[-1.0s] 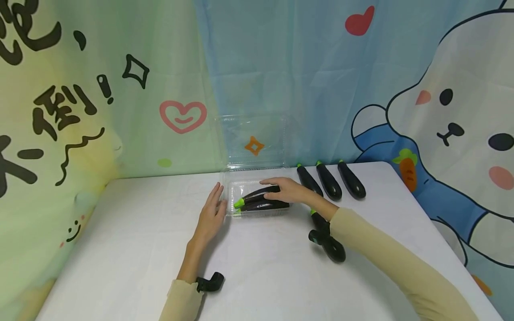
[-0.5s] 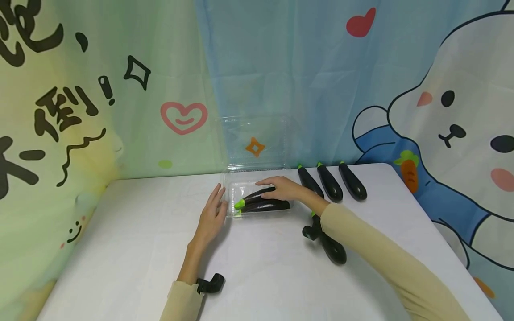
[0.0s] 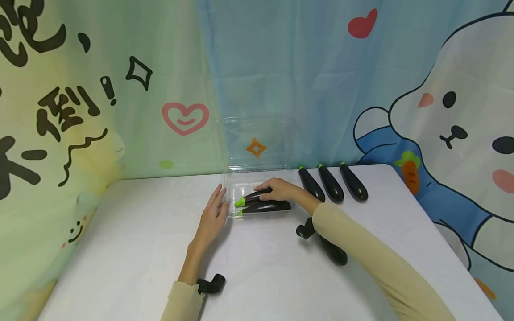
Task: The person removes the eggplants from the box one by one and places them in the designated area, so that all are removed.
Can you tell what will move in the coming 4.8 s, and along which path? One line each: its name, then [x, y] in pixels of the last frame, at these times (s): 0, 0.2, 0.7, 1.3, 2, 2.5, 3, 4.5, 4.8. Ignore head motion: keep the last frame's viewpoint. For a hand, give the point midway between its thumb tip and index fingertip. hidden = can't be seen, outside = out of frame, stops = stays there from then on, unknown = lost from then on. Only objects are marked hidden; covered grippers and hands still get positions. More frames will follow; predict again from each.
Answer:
dark purple eggplant: [260, 196] [260, 196] [261, 196] [262, 184] [296, 191] [312, 198] [325, 203] [342, 211] [343, 211]
right hand: [263, 192] [263, 192] [263, 192] [270, 181] [302, 189] [317, 196] [330, 199] [343, 204] [344, 204]

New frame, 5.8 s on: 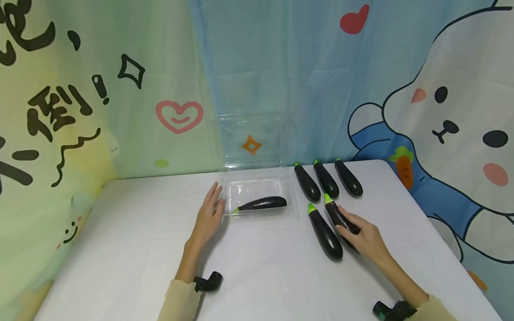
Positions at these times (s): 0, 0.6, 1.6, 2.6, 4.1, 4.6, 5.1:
dark purple eggplant: [341, 221] [340, 224] [345, 224] [333, 209] stops
right hand: [342, 214] [340, 216] [346, 211] [324, 202] [261, 197] [258, 201] [259, 202]

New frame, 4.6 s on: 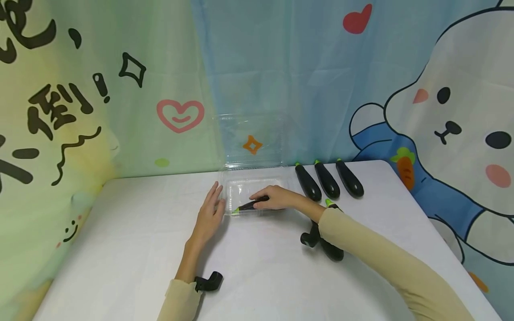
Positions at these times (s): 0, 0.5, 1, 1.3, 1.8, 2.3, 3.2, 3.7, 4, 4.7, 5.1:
dark purple eggplant: [260, 203] [260, 203] [258, 202] [257, 192] [276, 200] [296, 206] [322, 202] [334, 203] [336, 203] [352, 204] [356, 205]
right hand: [259, 201] [259, 202] [259, 197] [261, 187] [278, 194] [298, 200] [324, 194] [334, 195] [335, 195] [353, 190] [356, 194]

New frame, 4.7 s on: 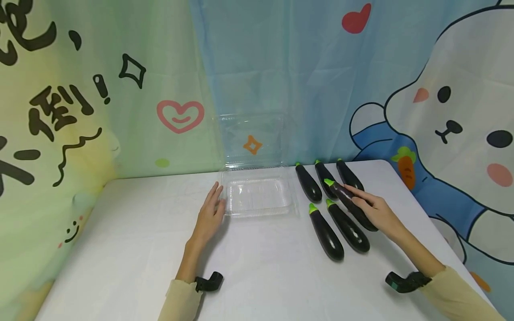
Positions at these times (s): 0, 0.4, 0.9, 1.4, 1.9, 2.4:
dark purple eggplant: [352, 204] [357, 205] [361, 206] [367, 212] [364, 216] [362, 217]
right hand: [354, 190] [356, 194] [359, 198] [364, 205] [362, 210] [362, 211]

